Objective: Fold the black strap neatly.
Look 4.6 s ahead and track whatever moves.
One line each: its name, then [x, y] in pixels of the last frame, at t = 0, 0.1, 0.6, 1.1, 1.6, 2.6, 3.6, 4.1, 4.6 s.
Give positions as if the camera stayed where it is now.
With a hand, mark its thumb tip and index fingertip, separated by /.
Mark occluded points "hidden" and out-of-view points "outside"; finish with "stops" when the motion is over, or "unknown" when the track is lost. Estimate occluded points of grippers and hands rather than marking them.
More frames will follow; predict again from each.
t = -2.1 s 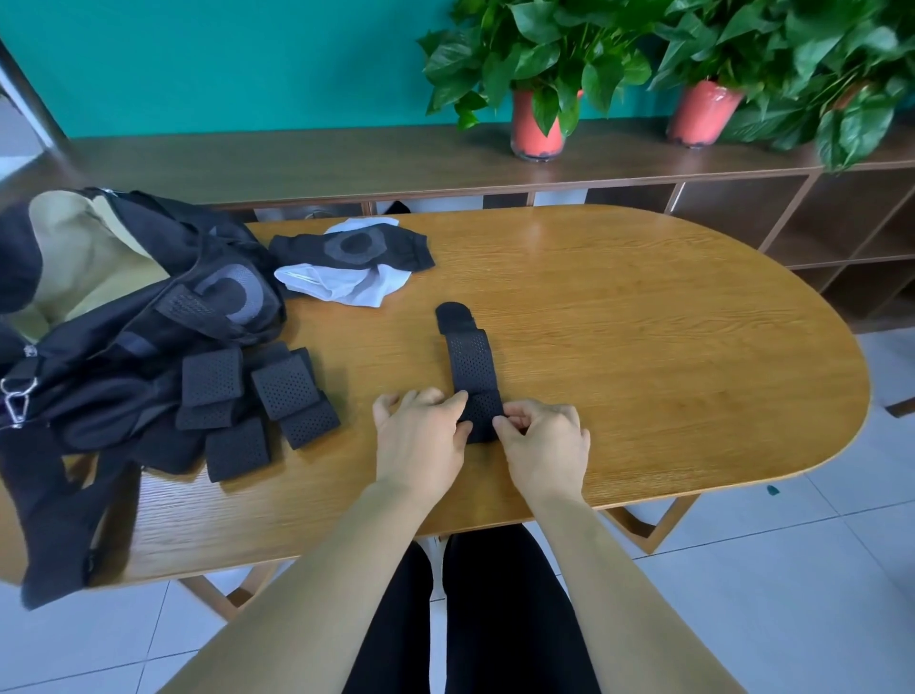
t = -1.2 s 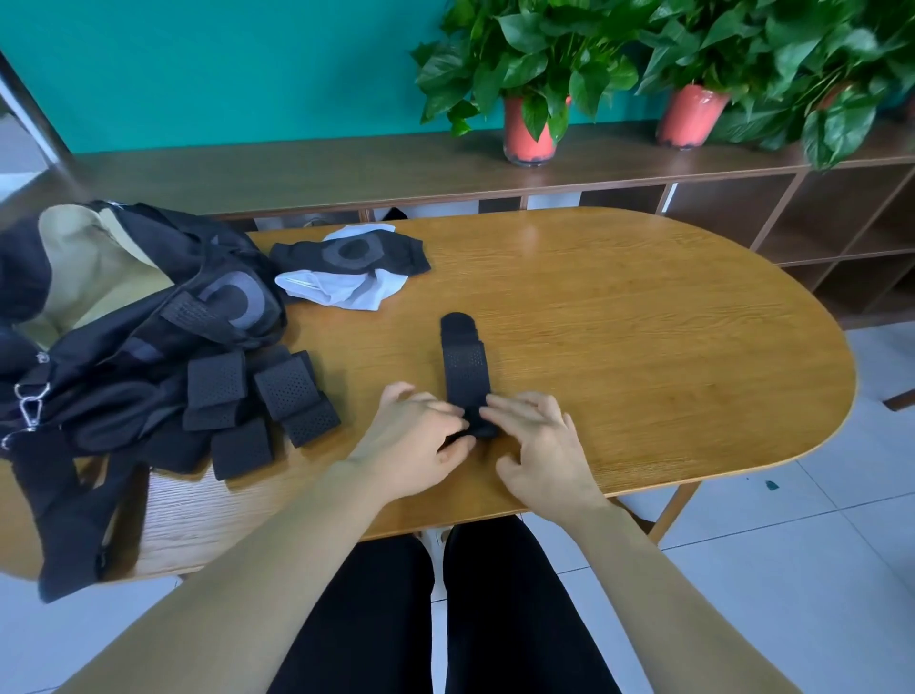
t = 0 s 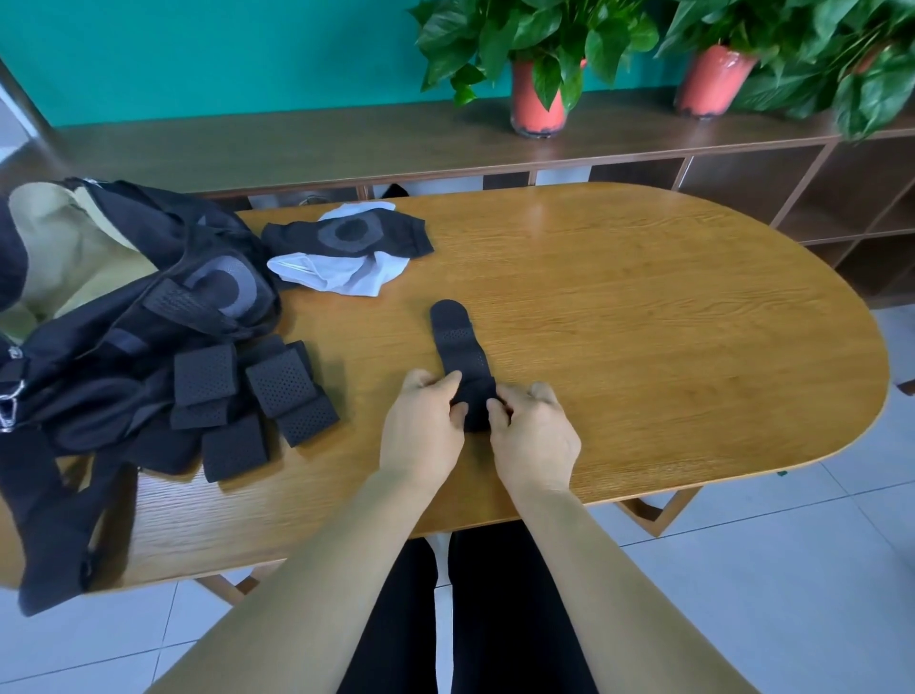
black strap: [463, 366] [464, 367] [468, 387] [463, 386] [459, 388] [459, 406] [463, 407] [462, 399] [261, 348]
left hand: [461, 399]/[455, 363] [462, 401]/[463, 377] [451, 435]/[469, 411] [454, 403]/[441, 378] [448, 404]/[447, 375] [448, 421]/[453, 426] [439, 400]/[447, 380] [428, 399]/[439, 373] [192, 362]/[206, 332]
right hand: [499, 394]/[501, 379] [497, 396]/[497, 389] [501, 458]/[478, 413] [496, 406]/[491, 401] [495, 407]/[487, 393] [481, 422]/[479, 414] [476, 419]/[472, 411] [469, 406]/[464, 385] [252, 351]/[244, 322]

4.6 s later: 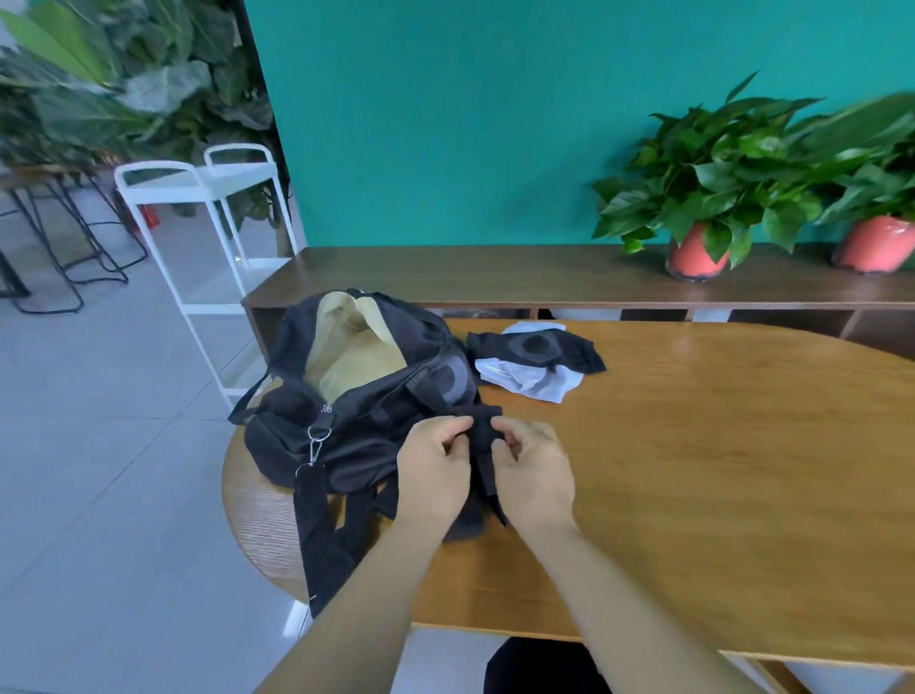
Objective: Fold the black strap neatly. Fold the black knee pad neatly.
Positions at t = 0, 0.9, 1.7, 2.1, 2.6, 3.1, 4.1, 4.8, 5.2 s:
black strap: [482, 434] hidden hidden [451, 448] stops
black knee pad with grey ring: [540, 348] [540, 348] [540, 348] [569, 370] [682, 426] [679, 423] [691, 432] [647, 438] [656, 489]
light blue fabric sleeves: [529, 376] [529, 376] [529, 376] [562, 407] [675, 474] [666, 481] [797, 438] [749, 441] [749, 441]
left hand: [457, 437]/[468, 415] [496, 427]/[515, 414] [504, 377]/[522, 369] [525, 390]/[545, 377] [608, 444]/[619, 432] [647, 453]/[636, 424] [643, 439]/[643, 441] [605, 340]/[595, 332] [622, 390]/[617, 355]
right hand: [503, 436]/[496, 412] [577, 440]/[563, 419] [527, 377]/[526, 352] [576, 413]/[570, 404] [739, 479]/[705, 475] [676, 461]/[698, 471] [735, 467]/[731, 423] [683, 436]/[693, 453] [698, 504]/[712, 519]

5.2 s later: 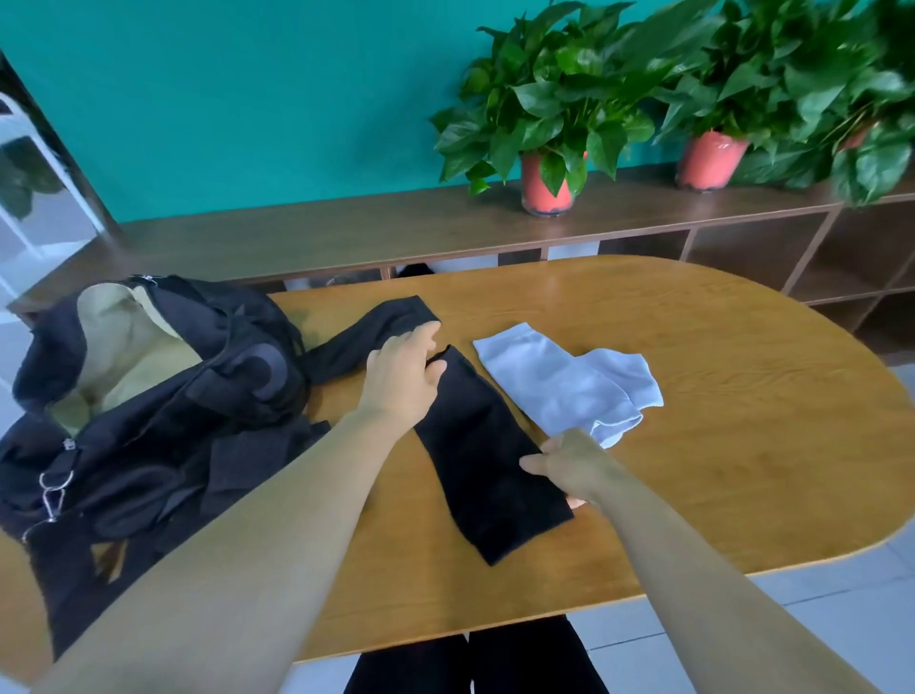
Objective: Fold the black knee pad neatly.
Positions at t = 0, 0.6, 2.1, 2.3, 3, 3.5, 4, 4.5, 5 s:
black knee pad with grey ring: [486, 454] [481, 455] [471, 460] [471, 460] [466, 468] [460, 455] [456, 451] [457, 454] [444, 447]
left hand: [440, 357]/[435, 318] [477, 452]/[446, 405] [476, 455]/[429, 389] [469, 468]/[438, 404] [444, 545]/[458, 515] [424, 498]/[426, 514] [418, 474]/[411, 459] [425, 485]/[430, 464] [477, 534]/[463, 466]
right hand: [523, 463]/[538, 475] [501, 440]/[496, 404] [464, 414]/[479, 374] [484, 432]/[491, 389] [530, 557]/[502, 507] [514, 478]/[509, 480] [506, 454]/[520, 475] [499, 455]/[516, 468] [464, 532]/[469, 468]

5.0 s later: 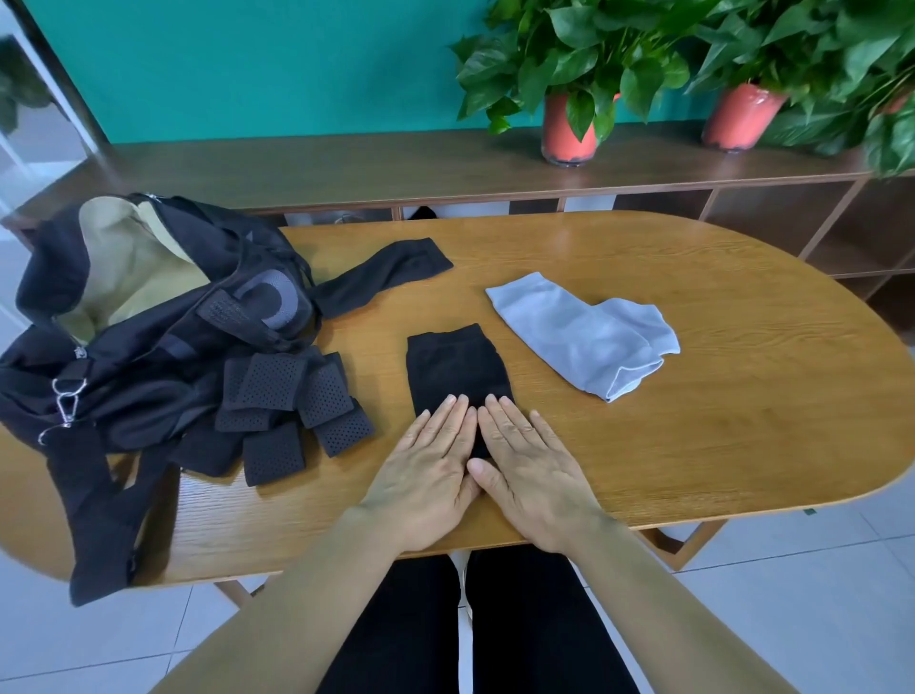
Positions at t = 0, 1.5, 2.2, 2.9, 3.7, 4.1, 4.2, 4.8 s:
black knee pad with grey ring: [459, 379] [467, 396] [458, 407] [456, 412] [456, 418] [454, 420] [454, 420] [476, 427]
left hand: [489, 462]/[476, 399] [433, 358]/[425, 340] [411, 377]/[426, 377] [402, 375]/[445, 351] [415, 451]/[444, 419] [417, 418]/[437, 369] [412, 416]/[427, 367] [449, 466]/[473, 412]
right hand: [477, 458]/[481, 402] [498, 356]/[491, 342] [510, 353]/[492, 357] [491, 385]/[483, 368] [452, 418]/[464, 370] [466, 422]/[487, 372] [466, 422]/[485, 370] [527, 467]/[499, 424]

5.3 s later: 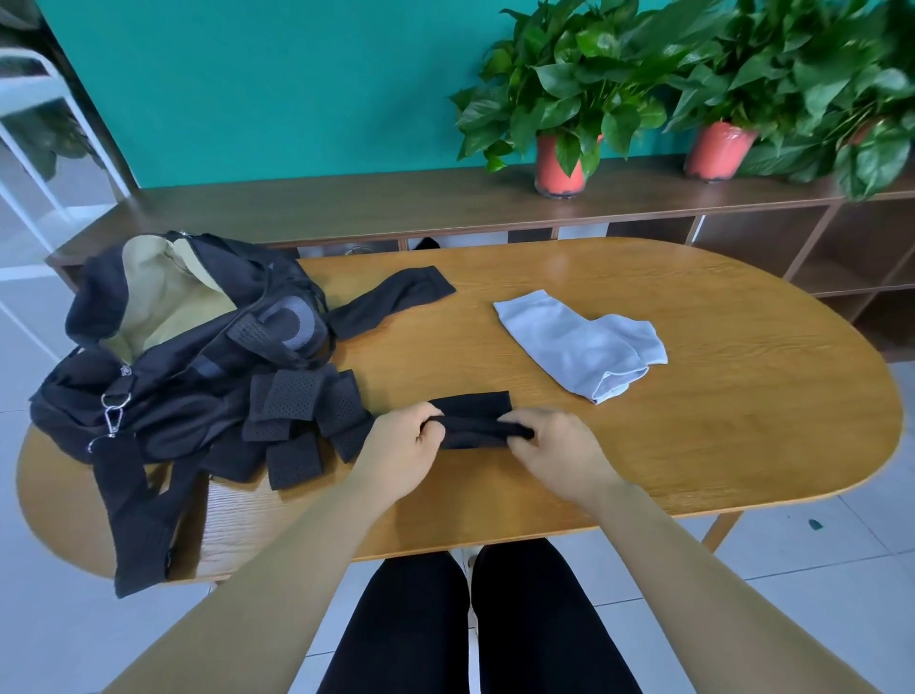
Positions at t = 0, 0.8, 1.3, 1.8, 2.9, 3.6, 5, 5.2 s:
black knee pad with grey ring: [472, 421] [469, 415] [466, 410] [471, 405] [481, 363] [515, 330] [514, 314] [514, 314]
black knee pad: [390, 298] [390, 298] [390, 298] [390, 298] [390, 298] [390, 298] [416, 291] [424, 320]
left hand: [430, 416]/[443, 408] [434, 403]/[428, 389] [471, 436]/[459, 384] [462, 435]/[461, 383] [482, 372]/[479, 350] [499, 334]/[504, 304] [418, 349]/[428, 347] [441, 384]/[448, 377]
right hand: [513, 439]/[494, 420] [491, 385]/[516, 397] [472, 423]/[476, 388] [473, 417]/[486, 379] [498, 377]/[494, 346] [543, 338]/[544, 311] [476, 329]/[459, 305] [482, 348]/[461, 326]

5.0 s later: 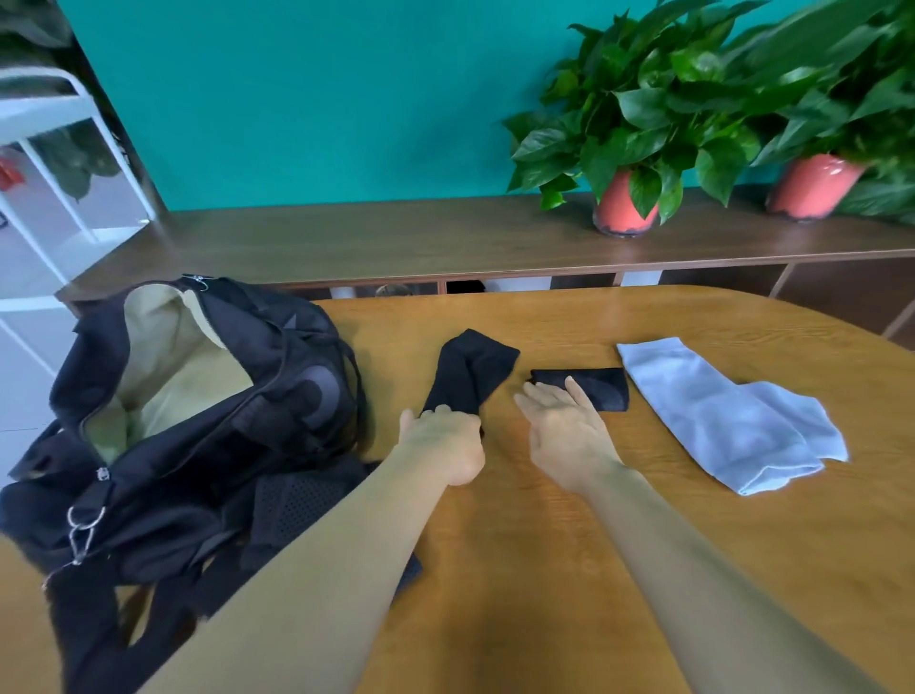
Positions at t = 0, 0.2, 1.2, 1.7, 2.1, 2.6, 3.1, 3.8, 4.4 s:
black knee pad: [466, 375] [480, 425] [525, 564] outside outside outside outside outside [596, 674]
left hand: [463, 437]/[473, 430] [492, 492]/[499, 476] [453, 532]/[470, 506] [530, 565]/[517, 498] [548, 655]/[514, 551] [532, 519]/[509, 455] [534, 528]/[493, 461] outside/[551, 672] [528, 594]/[500, 626]
right hand: [537, 418]/[515, 382] [548, 450]/[519, 414] [580, 491]/[533, 454] [557, 534]/[547, 478] [555, 608]/[556, 530] [553, 517]/[556, 458] [551, 516]/[564, 462] outside/[579, 658] [602, 599]/[622, 639]

